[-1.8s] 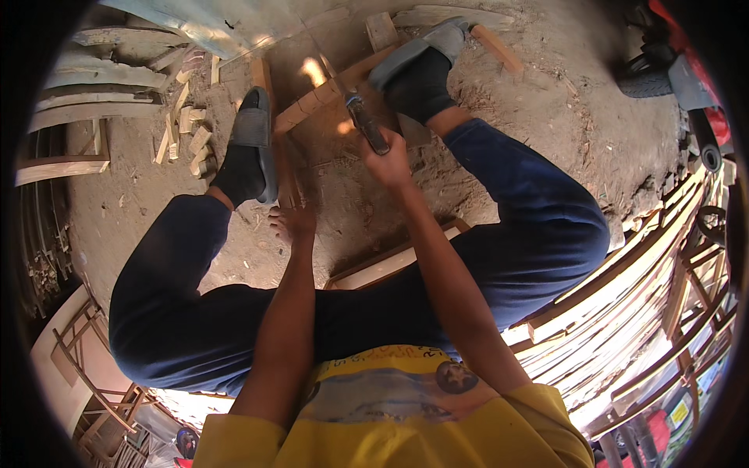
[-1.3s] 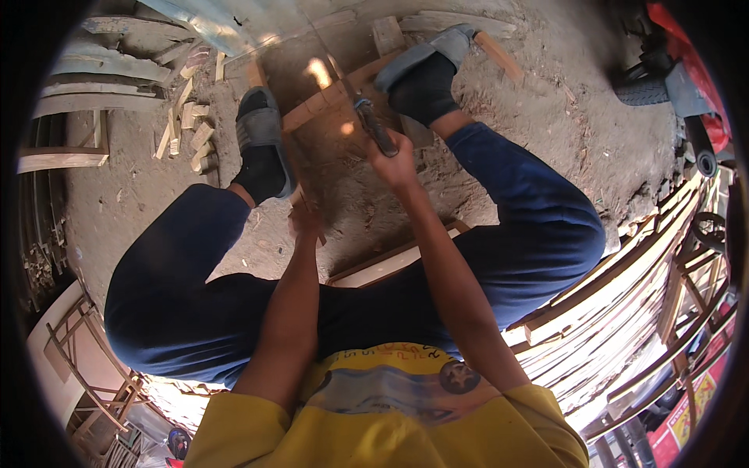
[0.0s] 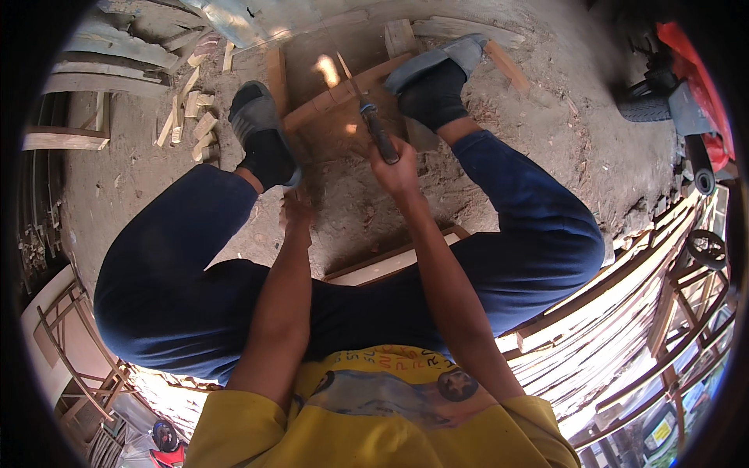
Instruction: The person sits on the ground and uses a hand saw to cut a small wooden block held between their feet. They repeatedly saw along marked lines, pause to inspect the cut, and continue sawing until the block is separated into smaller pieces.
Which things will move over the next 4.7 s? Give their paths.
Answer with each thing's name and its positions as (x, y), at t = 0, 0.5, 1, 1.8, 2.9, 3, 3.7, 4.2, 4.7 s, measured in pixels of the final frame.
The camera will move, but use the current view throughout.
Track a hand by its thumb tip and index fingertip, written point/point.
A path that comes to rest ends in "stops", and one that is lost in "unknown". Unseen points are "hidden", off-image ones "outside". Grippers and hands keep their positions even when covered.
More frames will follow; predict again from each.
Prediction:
hand saw with dark handle: (362, 101) (361, 105) (374, 87) (361, 102) (354, 131) (370, 165) (365, 148) (368, 154) (349, 108)
left hand: (310, 203)/(288, 191) (322, 203)/(313, 191) (333, 100)/(331, 83) (337, 105)/(339, 91) (335, 105)/(334, 104) (337, 102)/(336, 101) (338, 103)/(331, 99) (332, 101)/(333, 100) (327, 100)/(328, 96)
right hand: (374, 143)/(376, 151) (371, 143)/(374, 148) (384, 134)/(387, 146) (374, 148)/(379, 156) (373, 200)/(381, 209) (384, 233)/(393, 246) (381, 212)/(387, 219) (379, 221)/(389, 233) (357, 162)/(364, 163)

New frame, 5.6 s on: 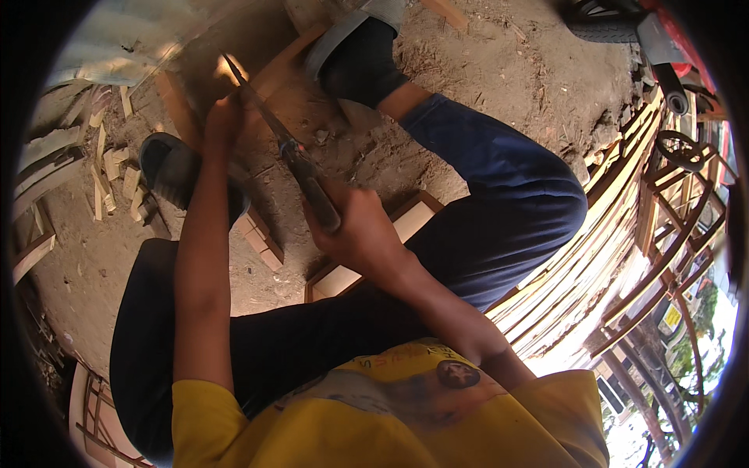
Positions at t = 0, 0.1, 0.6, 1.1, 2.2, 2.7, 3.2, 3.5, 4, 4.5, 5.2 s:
hand saw with dark handle: (282, 135) (271, 122) (303, 153) (315, 170) (294, 146) (330, 186) (298, 145) (330, 183) (298, 159) (310, 132) (308, 143)
left hand: (250, 105)/(242, 94) (254, 107)/(245, 96) (248, 101)/(247, 97) (256, 91)/(258, 87) (251, 102)/(248, 97) (257, 92)/(252, 87) (252, 96)/(252, 94) (256, 97)/(255, 94) (252, 101)/(250, 91) (260, 98)/(251, 96) (255, 97)/(251, 86)
right hand: (311, 209)/(317, 200) (293, 189)/(300, 179) (347, 224)/(352, 225) (347, 232)/(356, 233) (336, 211)/(340, 211) (357, 249)/(368, 253) (334, 214)/(340, 211) (367, 262)/(371, 258) (325, 215)/(336, 220) (344, 198)/(353, 198) (349, 203)/(362, 214)

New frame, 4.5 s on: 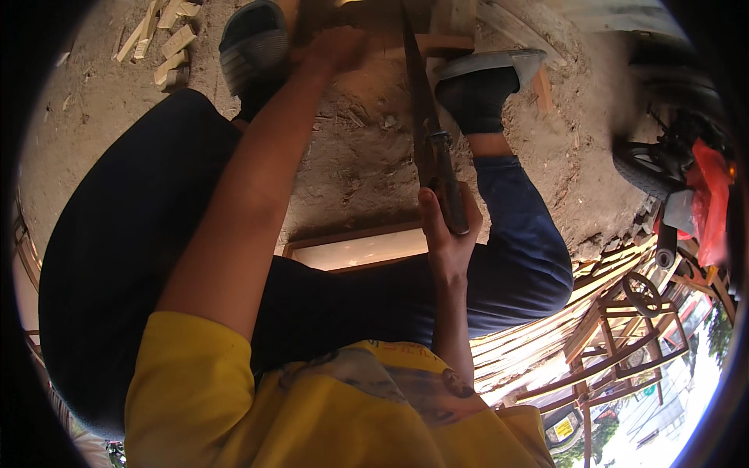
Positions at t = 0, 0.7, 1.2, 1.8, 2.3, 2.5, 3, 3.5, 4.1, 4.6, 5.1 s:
hand saw with dark handle: (427, 121) (418, 128) (418, 125) (410, 108) (406, 107) (416, 158) (423, 167) (425, 151) (409, 134) (421, 164) (410, 165)
left hand: (360, 53)/(352, 45) (359, 48)/(361, 36) (351, 46)/(352, 41) (371, 32)/(368, 22) (358, 16)/(351, 13) (367, 41)/(351, 39) (360, 36)/(360, 32) (355, 40)/(361, 29) (345, 55)/(345, 35) (344, 45)/(352, 32) (344, 50)/(354, 29)
right hand: (422, 193)/(424, 197) (421, 200)/(424, 215) (415, 195)/(421, 215) (412, 168)/(411, 182) (405, 171)/(405, 185) (418, 232)/(419, 243) (423, 234)/(424, 247) (433, 222)/(436, 235) (405, 199)/(404, 217) (420, 231)/(423, 247) (408, 237)/(412, 250)

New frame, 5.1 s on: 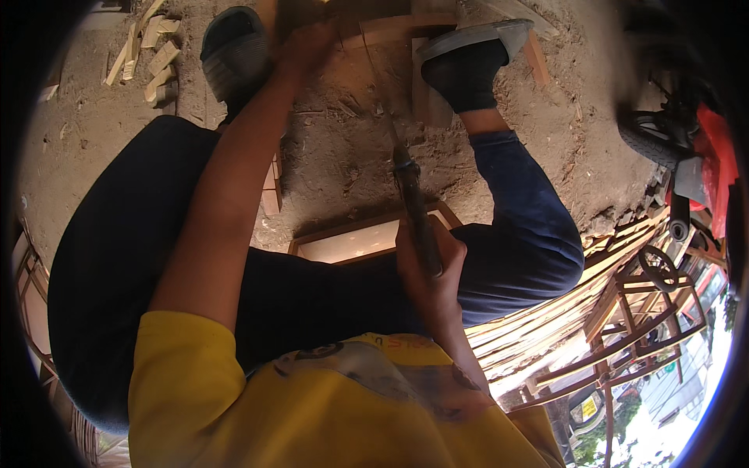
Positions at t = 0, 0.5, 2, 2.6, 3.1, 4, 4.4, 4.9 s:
hand saw with dark handle: (398, 149) (380, 82) (414, 158) (407, 168) (414, 182) (413, 158) (420, 171) (389, 88)
left hand: (329, 44)/(337, 22) (327, 42)/(327, 28) (333, 50)/(335, 32) (339, 55)/(338, 28) (345, 46)/(340, 24) (347, 48)/(343, 28) (351, 50)/(341, 25) (354, 49)/(342, 36)
right hand: (403, 222)/(408, 236) (379, 150)/(385, 153) (424, 240)/(429, 252) (414, 256)/(417, 269) (431, 269)/(434, 280) (418, 247)/(422, 255) (427, 257)/(431, 268) (391, 160)/(397, 171)

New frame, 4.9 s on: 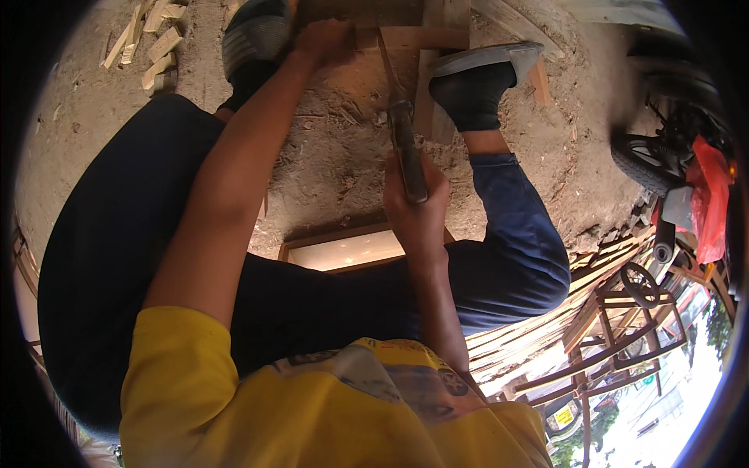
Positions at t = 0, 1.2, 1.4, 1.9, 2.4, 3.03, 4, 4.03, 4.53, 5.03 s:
hand saw with dark handle: (398, 103) (394, 91) (405, 159) (394, 87) (392, 107) (401, 110) (409, 185) (411, 193) (409, 160) (400, 119)
left hand: (358, 53)/(347, 37) (359, 55)/(350, 35) (344, 49)/(341, 28) (352, 50)/(339, 26) (338, 43)/(326, 30) (336, 32)/(330, 28) (352, 54)/(338, 32) (352, 54)/(338, 32) (352, 48)/(342, 28) (353, 47)/(345, 35)
right hand: (394, 178)/(399, 188) (391, 151)/(393, 162) (407, 240)/(407, 236) (384, 143)/(391, 156) (383, 178)/(388, 186) (393, 185)/(396, 191) (408, 242)/(411, 251) (409, 246)/(412, 253) (413, 242)/(416, 255) (405, 200)/(408, 213)

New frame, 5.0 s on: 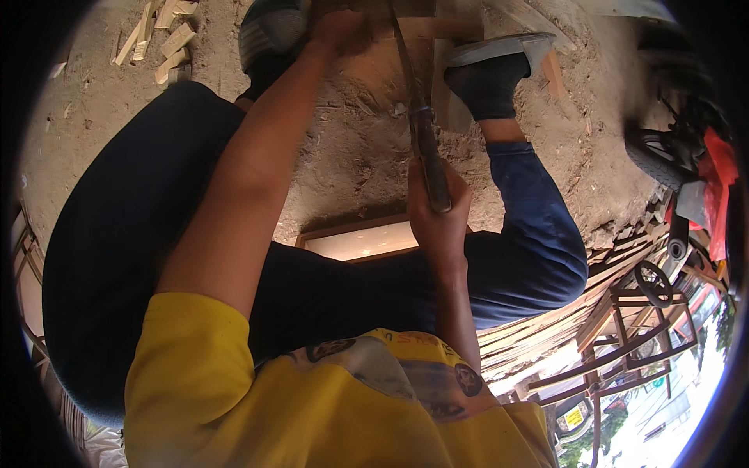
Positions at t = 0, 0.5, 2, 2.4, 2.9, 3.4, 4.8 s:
hand saw with dark handle: (418, 105) (429, 174) (411, 126) (418, 130) (421, 140) (418, 88) (441, 180)
left hand: (367, 38)/(358, 27) (356, 27)/(347, 15) (357, 36)/(350, 19) (358, 41)/(353, 19) (366, 40)/(358, 19) (367, 38)/(361, 25) (369, 33)/(357, 25)
right hand: (423, 186)/(426, 199) (431, 238)/(432, 244) (403, 189)/(408, 190) (411, 204)/(416, 199) (417, 207)/(421, 205) (410, 170)/(411, 170) (441, 235)/(440, 239)

